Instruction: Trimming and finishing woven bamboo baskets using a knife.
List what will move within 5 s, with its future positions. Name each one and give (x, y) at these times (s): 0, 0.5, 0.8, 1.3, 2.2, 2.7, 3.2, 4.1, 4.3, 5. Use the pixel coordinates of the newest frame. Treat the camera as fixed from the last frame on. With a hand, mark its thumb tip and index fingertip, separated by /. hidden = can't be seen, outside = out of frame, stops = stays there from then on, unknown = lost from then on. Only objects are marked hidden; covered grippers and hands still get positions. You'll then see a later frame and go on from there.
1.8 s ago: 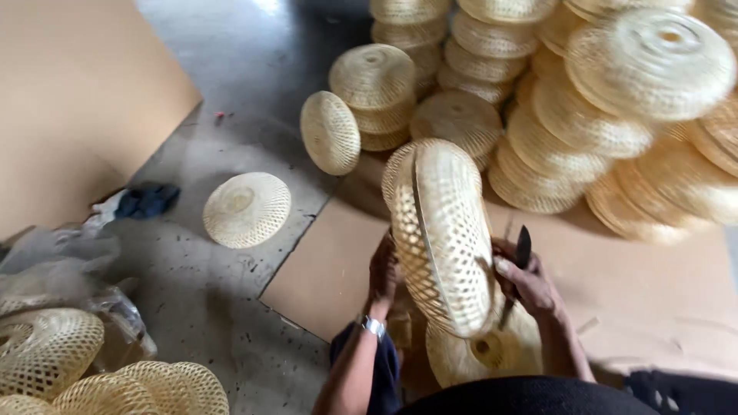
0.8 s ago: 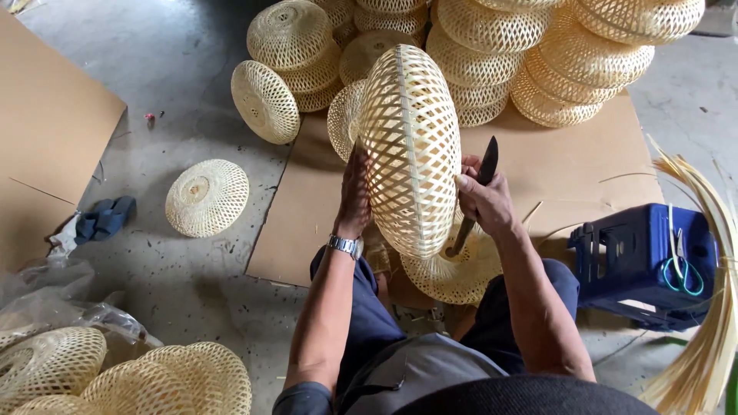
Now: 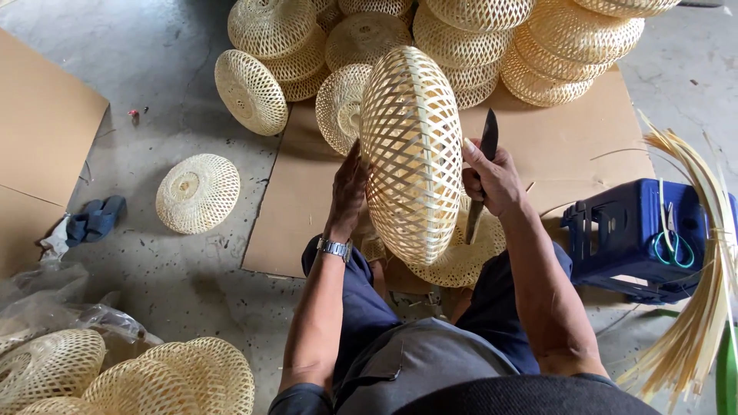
round woven bamboo basket: (412, 154) (413, 167) (401, 145) (345, 107) (346, 121) (331, 113) (336, 111) (381, 159) (390, 160) (407, 178)
knife with dark blade: (481, 178) (481, 181) (493, 193) (479, 205) (480, 227) (453, 238) (456, 230) (469, 210) (463, 215) (479, 207)
left hand: (366, 162)/(361, 135) (360, 166)/(366, 147) (357, 159)/(345, 138) (357, 150)/(297, 115) (345, 155)/(298, 127) (360, 165)/(320, 136) (358, 165)/(321, 134) (321, 154)/(329, 141) (327, 149)/(341, 142) (352, 172)/(356, 149)
right hand: (469, 146)/(459, 151) (470, 150)/(455, 153) (499, 152)/(487, 135) (462, 201)/(467, 173) (475, 182)/(459, 172) (455, 183)/(443, 204) (474, 182)/(448, 182) (459, 176)/(439, 168) (453, 176)/(437, 183) (465, 157)/(460, 176)

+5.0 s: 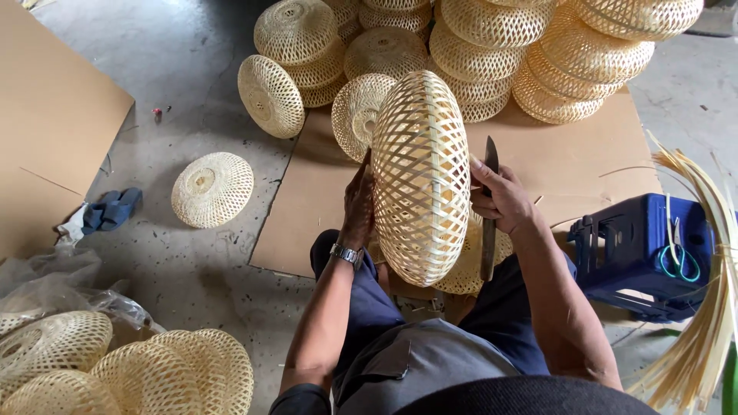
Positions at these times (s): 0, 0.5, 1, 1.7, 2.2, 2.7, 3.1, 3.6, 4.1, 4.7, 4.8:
round woven bamboo basket: (420, 178) (413, 173) (410, 171) (396, 155) (392, 152) (388, 159) (384, 160) (382, 167) (385, 172) stops
knife with dark blade: (489, 209) (485, 208) (493, 218) (488, 217) (488, 219) (486, 211) (486, 224) (465, 233) (473, 235) (481, 225) (479, 232)
left hand: (367, 169)/(371, 148) (357, 172)/(363, 148) (354, 183)/(352, 146) (353, 187)/(332, 147) (354, 191)/(325, 145) (353, 185)/(328, 154) (340, 179)/(326, 150) (334, 183)/(325, 153) (332, 191)/(330, 156) (326, 186)/(344, 158) (327, 185)/(346, 160)
right hand: (477, 160)/(471, 178) (452, 208)/(461, 177) (442, 226)/(457, 195) (445, 234)/(461, 215) (440, 240)/(458, 223) (440, 225)/(450, 210) (441, 220)/(452, 201) (428, 223)/(430, 188) (438, 237)/(433, 203) (451, 216)/(457, 194) (445, 225)/(450, 202)

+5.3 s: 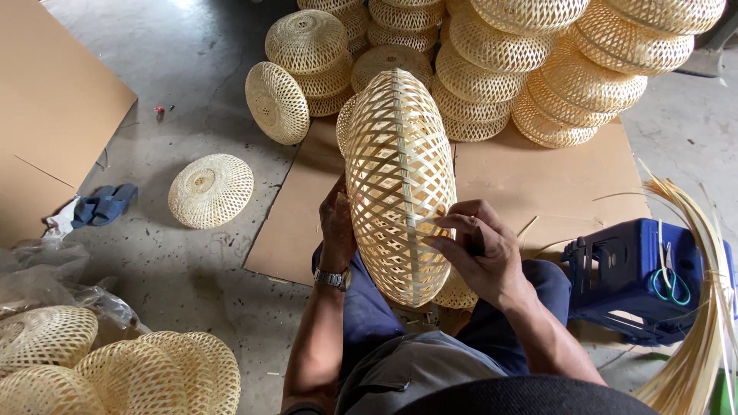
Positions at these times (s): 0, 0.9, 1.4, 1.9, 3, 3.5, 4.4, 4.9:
round woven bamboo basket: (399, 187) (399, 184) (384, 178) (402, 191) (388, 150) (377, 145) (397, 181) (412, 191)
knife with dark blade: (476, 239) (473, 224) (487, 225) (472, 244) (453, 238) (463, 237) (477, 245) (477, 240)
left hand: (339, 195)/(356, 167) (340, 185)/(354, 162) (330, 181)/(334, 162) (346, 170)/(369, 169) (331, 187)/(333, 143) (345, 187)/(319, 151) (337, 172)/(360, 171) (364, 194)/(368, 172)
right hand: (433, 246)/(439, 223) (439, 217)/(449, 188) (452, 219)/(461, 196) (459, 212)/(443, 203) (436, 243)/(442, 189) (445, 231)/(442, 194) (450, 203)/(440, 193) (464, 190)/(450, 202)

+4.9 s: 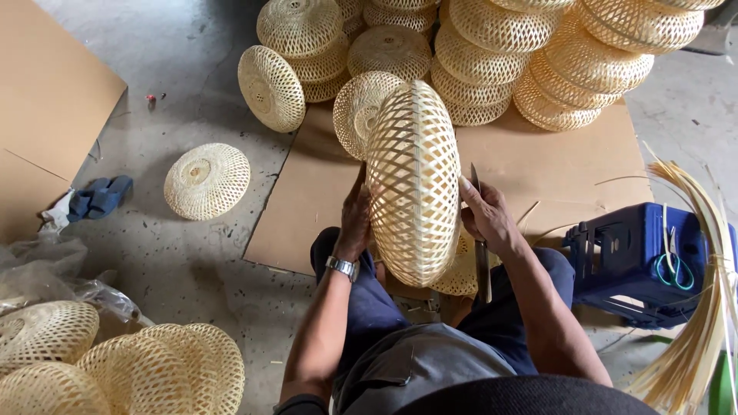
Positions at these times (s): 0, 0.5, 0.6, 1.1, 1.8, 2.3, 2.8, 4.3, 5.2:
round woven bamboo basket: (413, 183) (406, 165) (407, 163) (408, 155) (402, 159) (412, 181) (422, 193) (372, 152) (339, 107)
knife with dark blade: (480, 233) (506, 216) (505, 213) (503, 224) (505, 221) (483, 245) (490, 240) (505, 247) (461, 241)
left hand: (363, 187)/(368, 164) (383, 206)/(349, 155) (389, 208)/(349, 154) (390, 215)/(343, 154) (381, 199)/(341, 151) (362, 172)/(368, 152) (371, 179)/(371, 158) (386, 175)/(347, 144) (390, 195)/(359, 170)
right hand: (466, 182)/(452, 194) (480, 198)/(482, 180) (469, 206)/(475, 187) (466, 213)/(480, 195) (481, 200)/(490, 173) (470, 206)/(452, 200) (483, 183)/(466, 203) (506, 196)/(500, 180) (441, 241)/(462, 190)

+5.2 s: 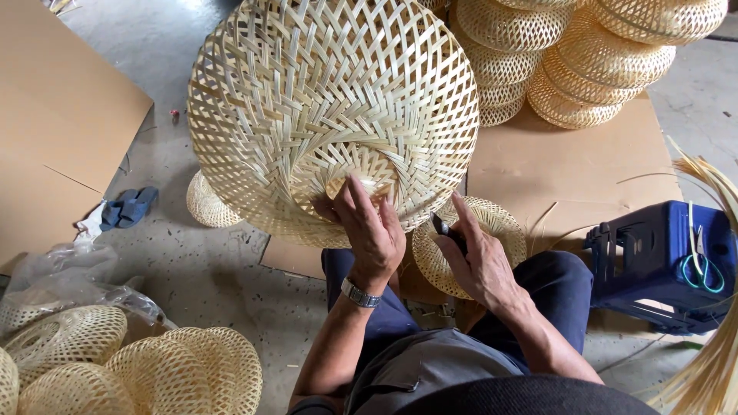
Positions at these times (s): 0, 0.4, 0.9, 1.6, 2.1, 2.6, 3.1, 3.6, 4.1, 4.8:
round woven bamboo basket: (332, 115) (344, 123) (343, 125) (330, 125) (368, 130) (372, 136) (374, 142) (363, 150) (369, 136) (373, 139)
knife with dark blade: (459, 242) (471, 216) (465, 231) (453, 211) (539, 205) (536, 217) (503, 239) (494, 230) (486, 222) (495, 231)
left hand: (386, 198)/(352, 175) (392, 203)/(356, 183) (393, 210)/(360, 186) (398, 214)/(375, 196) (394, 209)/(357, 162) (396, 205)/(361, 164) (398, 203)/(367, 157) (390, 200)/(364, 159) (393, 197)/(371, 153) (398, 205)/(377, 158)
right hand: (440, 242)/(459, 191) (443, 212)/(460, 149) (436, 224)/(427, 177) (437, 209)/(462, 151) (459, 204)/(452, 145) (467, 202)/(440, 165) (448, 222)/(433, 182) (533, 161)/(529, 148) (465, 215)/(471, 161) (441, 215)/(440, 160)

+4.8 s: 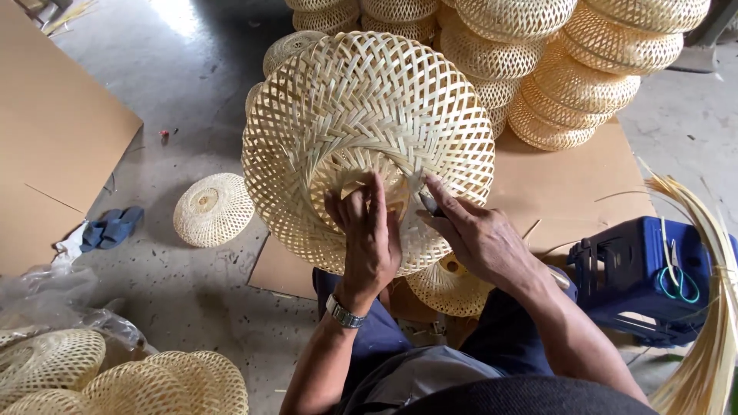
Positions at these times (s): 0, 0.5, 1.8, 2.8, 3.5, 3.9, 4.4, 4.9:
round woven bamboo basket: (368, 153) (374, 158) (431, 136) (442, 151) (432, 167) (428, 193) (417, 175) (413, 173)
knife with dark blade: (484, 240) (492, 235) (507, 207) (511, 209) (503, 227) (500, 233) (490, 241) (481, 233)
left hand: (392, 216)/(371, 171) (397, 208)/(376, 167) (352, 127)/(361, 124) (364, 139)/(375, 126) (363, 160)/(379, 157) (372, 183)/(397, 180) (360, 186)/(364, 161) (365, 187)/(360, 160)
right hand: (432, 225)/(431, 173) (445, 218)/(421, 183) (502, 157)/(477, 158) (513, 156)/(502, 171) (490, 196)/(477, 185) (483, 188)/(468, 188) (465, 238)/(476, 183) (459, 234)/(480, 172)

